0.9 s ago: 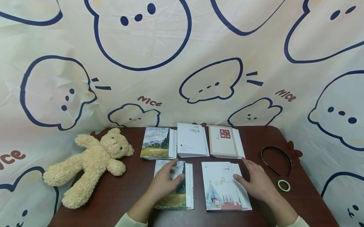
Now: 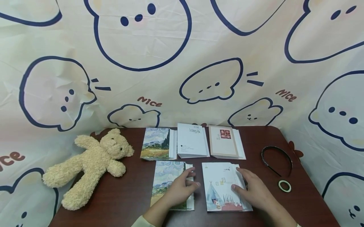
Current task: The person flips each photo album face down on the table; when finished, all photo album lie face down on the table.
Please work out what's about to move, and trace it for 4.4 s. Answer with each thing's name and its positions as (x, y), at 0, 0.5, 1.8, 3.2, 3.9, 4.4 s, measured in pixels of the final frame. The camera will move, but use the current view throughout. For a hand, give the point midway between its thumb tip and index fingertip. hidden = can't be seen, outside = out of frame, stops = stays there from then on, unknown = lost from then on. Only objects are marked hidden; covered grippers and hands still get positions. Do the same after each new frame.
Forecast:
white and blue photo album with tent illustration: (226, 187) (226, 187) (222, 186) (214, 180) (208, 179) (205, 178)
right hand: (231, 177) (228, 181) (224, 182) (216, 178) (209, 177) (205, 176)

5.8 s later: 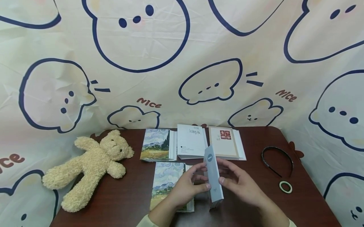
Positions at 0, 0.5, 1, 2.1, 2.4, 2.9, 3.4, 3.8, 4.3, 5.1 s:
white and blue photo album with tent illustration: (213, 178) (216, 178) (219, 179) (225, 181) (227, 182) (230, 183) (228, 183) (223, 182) stops
left hand: (205, 173) (208, 178) (210, 182) (209, 189) (208, 190) (209, 190) (207, 188) (204, 186) (203, 184) (193, 178)
right hand: (213, 169) (217, 170) (221, 172) (233, 175) (237, 176) (241, 177) (239, 180) (236, 180) (235, 180) (221, 174)

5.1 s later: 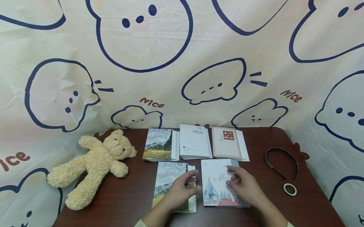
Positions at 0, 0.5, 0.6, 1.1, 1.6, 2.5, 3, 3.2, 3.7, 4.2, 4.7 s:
landscape painting photo album with green spine: (175, 187) (175, 187) (175, 187) (175, 187) (175, 187) (173, 187) (172, 186) (171, 187) (168, 186) (165, 186) (163, 186)
left hand: (196, 179) (184, 173) (181, 173) (169, 171) (158, 171) (155, 178) (154, 178) (153, 178) (151, 177) (146, 177) (145, 177)
right hand: (223, 174) (209, 175) (206, 175) (195, 176) (185, 176) (178, 181) (178, 182) (177, 183) (174, 182) (171, 182) (168, 183)

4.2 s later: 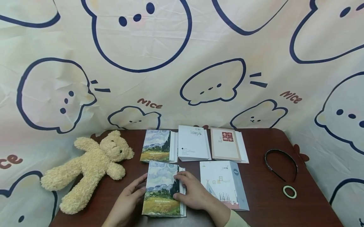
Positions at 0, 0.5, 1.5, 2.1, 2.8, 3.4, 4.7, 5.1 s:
landscape painting photo album with green spine: (163, 189) (160, 189) (160, 188) (158, 187) (158, 187) (163, 186) (176, 186) (178, 186)
left hand: (144, 180) (142, 180) (146, 177) (147, 175) (150, 174) (154, 173) (165, 178) (165, 181)
right hand: (169, 185) (166, 185) (161, 186) (159, 185) (159, 183) (163, 178) (175, 177) (180, 177)

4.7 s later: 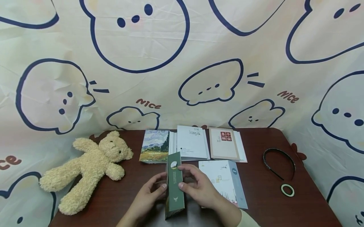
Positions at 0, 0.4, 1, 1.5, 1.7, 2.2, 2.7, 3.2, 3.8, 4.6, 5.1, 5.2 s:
landscape painting photo album with green spine: (175, 185) (177, 186) (181, 187) (182, 189) (182, 189) (178, 190) (171, 191) (168, 191) (167, 191) stops
left hand: (164, 178) (164, 181) (165, 183) (165, 183) (165, 183) (159, 183) (152, 181) (150, 181) (151, 176) (155, 175) (163, 170) (166, 169)
right hand: (174, 176) (179, 176) (187, 177) (191, 178) (191, 179) (188, 181) (182, 183) (180, 185) (180, 186) (181, 182) (188, 174) (190, 172)

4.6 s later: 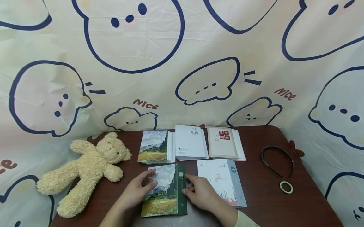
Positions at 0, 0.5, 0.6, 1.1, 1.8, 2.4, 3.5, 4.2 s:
left hand: (153, 176) (162, 171) (164, 169) (173, 164) (190, 160) (201, 155) (208, 148) (209, 149)
right hand: (180, 181) (187, 174) (189, 171) (198, 166) (209, 158) (218, 151) (225, 144) (225, 146)

